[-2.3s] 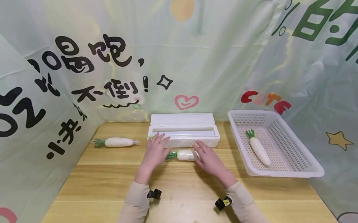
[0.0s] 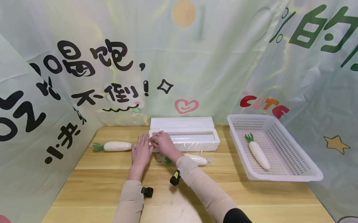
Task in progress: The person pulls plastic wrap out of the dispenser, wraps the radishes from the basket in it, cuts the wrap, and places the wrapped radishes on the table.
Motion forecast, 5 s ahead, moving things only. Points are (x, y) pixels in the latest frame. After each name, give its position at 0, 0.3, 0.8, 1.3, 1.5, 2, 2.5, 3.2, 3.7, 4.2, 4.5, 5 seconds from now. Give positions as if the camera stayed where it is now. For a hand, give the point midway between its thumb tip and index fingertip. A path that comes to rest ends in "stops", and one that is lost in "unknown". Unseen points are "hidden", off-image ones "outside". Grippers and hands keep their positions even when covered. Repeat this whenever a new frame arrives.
green sliding cutter: (152, 141) (152, 140) hidden hidden hidden hidden hidden hidden hidden hidden (217, 140) (217, 140)
right hand: (153, 142) (154, 142) (154, 143) (160, 143) (165, 143) (183, 142) (200, 142) (206, 141) (216, 141) (219, 140) (222, 143) (220, 148)

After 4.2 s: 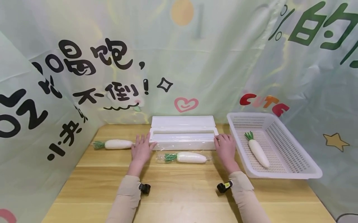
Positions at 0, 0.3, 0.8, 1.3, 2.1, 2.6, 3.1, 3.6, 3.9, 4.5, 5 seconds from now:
clear plastic wrap sheet: (185, 152) (185, 152) (184, 150) (185, 150) (186, 156) (186, 156) (187, 156) (187, 156) (187, 159) (187, 162) (187, 157)
left hand: (155, 137) (154, 137) (153, 146) (160, 145) (157, 162) (160, 155) (168, 158) (166, 161) (165, 165) (166, 170) (167, 162)
right hand: (219, 138) (221, 142) (220, 146) (217, 145) (219, 164) (219, 157) (210, 159) (211, 160) (212, 162) (211, 166) (211, 163)

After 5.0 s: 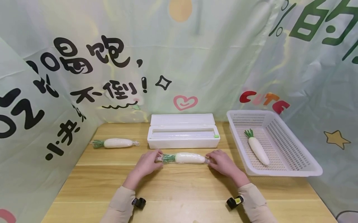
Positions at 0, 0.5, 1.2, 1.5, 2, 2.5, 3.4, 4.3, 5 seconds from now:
white radish with green leaves: (185, 158) (185, 162) (185, 162) (185, 160) (185, 158) (185, 160) (173, 162) (137, 159) (113, 157)
clear plastic wrap sheet: (184, 159) (185, 162) (184, 162) (184, 161) (184, 158) (184, 160) (172, 162) (136, 159) (112, 157)
left hand: (166, 160) (164, 165) (164, 166) (164, 165) (164, 160) (164, 161) (152, 164) (118, 159) (96, 158)
right hand: (210, 161) (210, 164) (210, 164) (210, 163) (210, 161) (210, 162) (197, 165) (161, 163) (137, 164)

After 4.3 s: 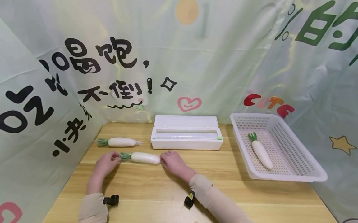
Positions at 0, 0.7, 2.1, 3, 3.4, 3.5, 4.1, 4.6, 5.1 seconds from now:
white radish with green leaves: (142, 158) (117, 155) (109, 155) stops
clear plastic wrap sheet: (141, 158) (116, 156) (109, 155) stops
left hand: (121, 158) (100, 157) (110, 144) (151, 149) (155, 146) (156, 144) (161, 137) stops
right hand: (164, 163) (141, 163) (150, 157) (189, 155) (205, 148) (208, 145) (216, 138) stops

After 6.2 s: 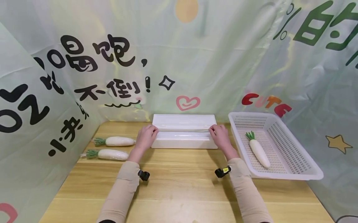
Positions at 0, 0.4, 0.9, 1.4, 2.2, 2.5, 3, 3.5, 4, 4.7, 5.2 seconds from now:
clear plastic wrap sheet: (184, 131) (184, 129) (184, 128) (184, 125) (184, 121) (185, 117) (185, 112) (184, 110) (186, 108) (180, 116) (175, 125)
left hand: (160, 131) (159, 129) (158, 126) (157, 121) (156, 111) (155, 107) (155, 98) (154, 93) (153, 91) (152, 101) (151, 108)
right hand: (213, 130) (214, 127) (215, 123) (216, 118) (218, 109) (220, 105) (221, 98) (221, 91) (225, 91) (209, 113) (198, 130)

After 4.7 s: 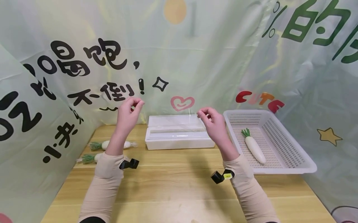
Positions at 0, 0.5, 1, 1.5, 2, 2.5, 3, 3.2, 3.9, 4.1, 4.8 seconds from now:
clear plastic wrap sheet: (173, 116) (169, 125) (171, 146) (178, 161) (181, 168) stops
left hand: (145, 103) (144, 110) (139, 135) (145, 175) (155, 194) (153, 200) stops
right hand: (201, 112) (191, 129) (196, 164) (214, 184) (218, 194) (214, 198) (217, 197) (218, 196) (222, 192) (227, 180) (259, 136)

